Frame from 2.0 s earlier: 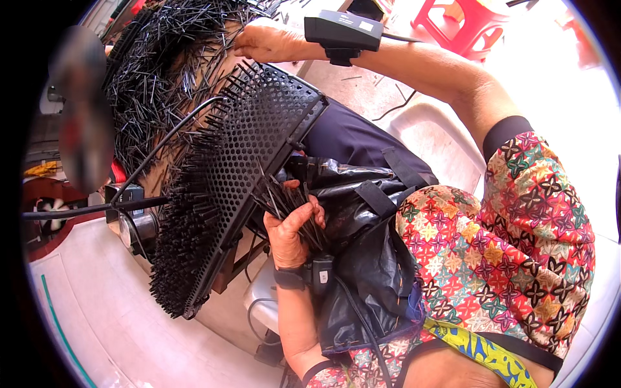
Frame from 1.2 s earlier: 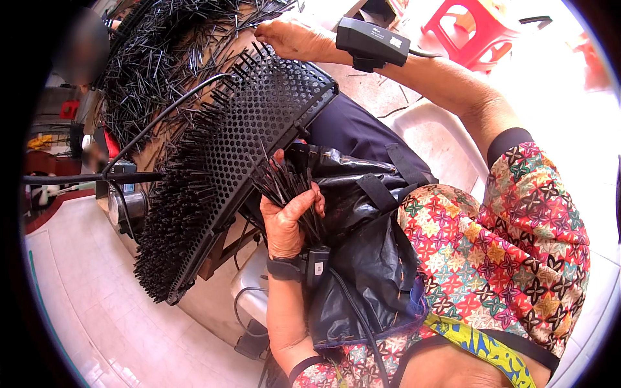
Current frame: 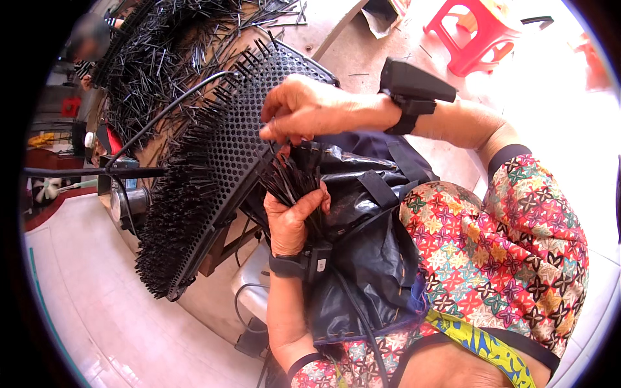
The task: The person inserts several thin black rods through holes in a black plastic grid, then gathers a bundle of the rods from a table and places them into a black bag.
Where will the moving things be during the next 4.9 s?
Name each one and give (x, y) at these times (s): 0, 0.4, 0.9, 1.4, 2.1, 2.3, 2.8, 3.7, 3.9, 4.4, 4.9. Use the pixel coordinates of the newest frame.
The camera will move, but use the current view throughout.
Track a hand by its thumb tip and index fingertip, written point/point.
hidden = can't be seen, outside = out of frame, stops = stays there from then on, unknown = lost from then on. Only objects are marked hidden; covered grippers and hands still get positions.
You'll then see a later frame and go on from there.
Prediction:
bundle of thin black rods: (296, 189) (296, 189) (295, 190) (283, 185) (287, 190) stops
thin black rod: hidden (279, 161) (253, 113) (221, 89) hidden hidden hidden hidden hidden hidden hidden
small bunch of black rods: hidden hidden hidden hidden hidden hidden (281, 155) (282, 142) (257, 86) (243, 63) (243, 69)
left hand: (321, 193)/(301, 157) (323, 190)/(317, 177) (317, 184)/(284, 145) (303, 179)/(281, 149) (308, 186)/(303, 166) (308, 188)/(302, 162) (306, 185)/(300, 164) (316, 182)/(309, 169) (312, 182)/(304, 166) stops
right hand: (265, 135)/(271, 126) (270, 139)/(270, 133) (244, 75)/(248, 67) (212, 76)/(207, 70) (262, 157)/(269, 152) (259, 143)/(261, 140) (263, 134)/(264, 131) (271, 115)/(271, 115) (257, 49)/(254, 49) (243, 36)/(240, 35) (245, 41)/(244, 38)

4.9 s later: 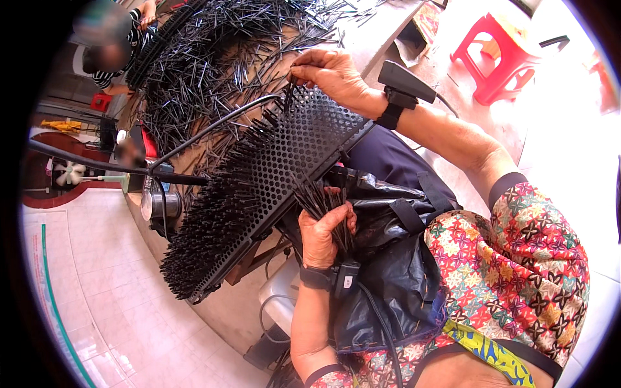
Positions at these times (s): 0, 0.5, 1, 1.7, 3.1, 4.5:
bundle of thin black rods: (324, 210) (324, 212) (325, 212) (290, 213) (258, 219) (291, 240)
small bunch of black rods: (288, 97) (284, 110) (268, 115) (271, 115) hidden hidden
thin black rod: hidden hidden hidden hidden (344, 226) (238, 159)
left hand: (344, 208)/(339, 191) (344, 207)/(337, 192) (343, 206)/(336, 190) (294, 200)/(285, 182) (259, 197)/(256, 187) (308, 226)/(296, 219)
right hand: (292, 70)/(290, 68) (284, 95)/(281, 89) (270, 101)/(269, 97) (270, 105)/(280, 95) (332, 222)/(327, 221) (248, 148)/(239, 146)

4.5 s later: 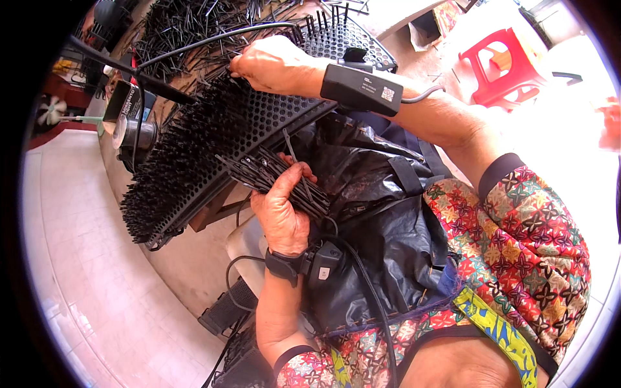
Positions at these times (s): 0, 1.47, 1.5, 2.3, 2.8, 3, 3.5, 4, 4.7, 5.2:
thin black rod: (290, 147) (287, 154) (291, 154) (235, 86) hidden hidden hidden hidden hidden hidden
thin black rod: hidden hidden hidden hidden (299, 154) (261, 81) (225, 97) hidden hidden hidden
thin black rod: hidden hidden hidden (278, 153) (277, 152) (278, 149) (279, 152) (285, 130) (228, 89) (227, 87)
right hand: (247, 74)/(238, 70) (273, 130)/(279, 128) (280, 136)/(283, 137) (246, 78)/(238, 73) (288, 132)/(288, 125) (260, 55)/(262, 46) (242, 94)/(237, 88) (272, 106)/(272, 102) (242, 87)/(232, 78) (241, 85)/(235, 79)

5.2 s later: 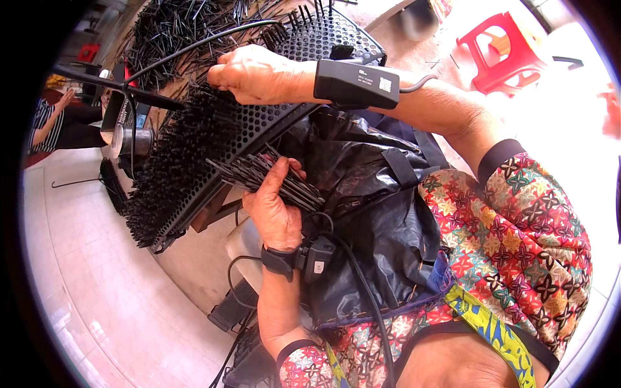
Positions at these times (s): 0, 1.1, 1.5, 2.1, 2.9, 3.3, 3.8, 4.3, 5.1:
bundle of thin black rods: (270, 179) (280, 179) (283, 178) (282, 179) (296, 180) (295, 179) (290, 177) (290, 176) (285, 175)
small bunch of black rods: hidden (279, 106) (254, 55) (226, 73) hidden hidden hidden hidden hidden
small bunch of black rods: hidden hidden hidden hidden hidden (307, 153) (266, 61) (241, 68) (243, 77)
left hand: (283, 160)/(278, 158) (298, 162)/(291, 157) (305, 163)/(295, 157) (302, 163)/(296, 155) (315, 165)/(311, 153) (316, 167)/(313, 159) (309, 165)/(309, 160) (310, 163)/(308, 160) (307, 163)/(306, 155)
right hand: (228, 88)/(222, 83) (277, 63)/(279, 65) (257, 24)/(257, 23) (230, 60)/(228, 57) (299, 151)/(299, 151) (296, 130)/(297, 128) (268, 29)/(268, 28) (241, 50)/(237, 44) (255, 79)/(249, 72)

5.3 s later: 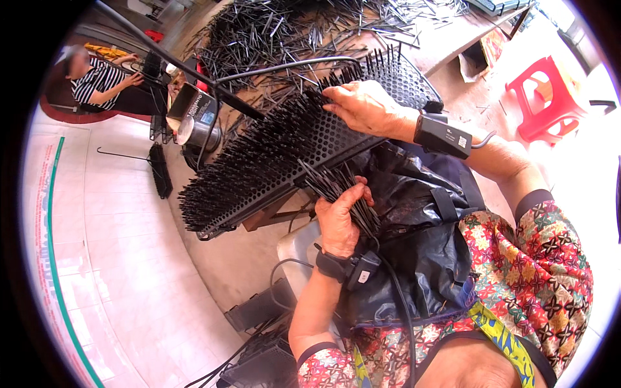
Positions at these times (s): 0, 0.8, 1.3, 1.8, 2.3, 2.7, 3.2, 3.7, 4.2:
bundle of thin black rods: (342, 196) (343, 197) (295, 195) (329, 186) (348, 188) (339, 187) (337, 193) (331, 199) (331, 197)
small bunch of black rods: hidden hidden hidden hidden hidden hidden (358, 182) (343, 95) (334, 94)
left hand: (361, 186)/(359, 180) (359, 187)/(359, 185) (305, 177)/(304, 174) (349, 175)/(347, 168) (373, 188)/(366, 173) (366, 186)/(358, 173) (361, 193)/(350, 178) (353, 193)/(347, 188) (352, 193)/(349, 189)
right hand: (329, 108)/(325, 93) (327, 106)/(325, 93) (344, 159)/(335, 186) (346, 157)/(329, 169) (352, 178)/(345, 176) (358, 175)/(352, 166) (358, 177)/(360, 171) (346, 68)/(346, 65) (337, 79)/(332, 72)

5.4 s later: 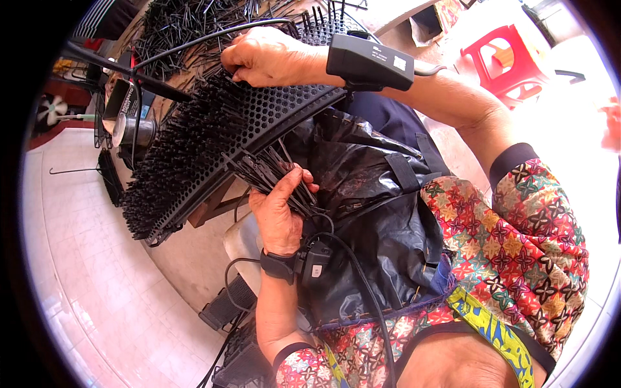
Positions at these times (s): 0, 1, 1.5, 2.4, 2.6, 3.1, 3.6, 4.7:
bundle of thin black rods: (274, 178) (271, 178) (279, 177) (283, 174) (278, 177) (279, 185) (288, 175) (288, 181)
small bunch of black rods: hidden hidden (310, 169) (316, 171) (315, 165) (296, 81) (262, 67) (254, 81)
left hand: (295, 172)/(295, 166) (298, 170)/(293, 161) (307, 171)/(303, 155) (309, 178)/(302, 172) (301, 176)/(297, 172) (301, 173)/(298, 172) (313, 172)/(311, 167) (310, 171)/(309, 168)
right hand: (235, 75)/(233, 67) (280, 153)/(282, 140) (296, 146)/(298, 145) (305, 148)/(306, 146) (307, 138)/(308, 138) (307, 49)/(306, 48) (265, 53)/(265, 44) (259, 70)/(253, 63)

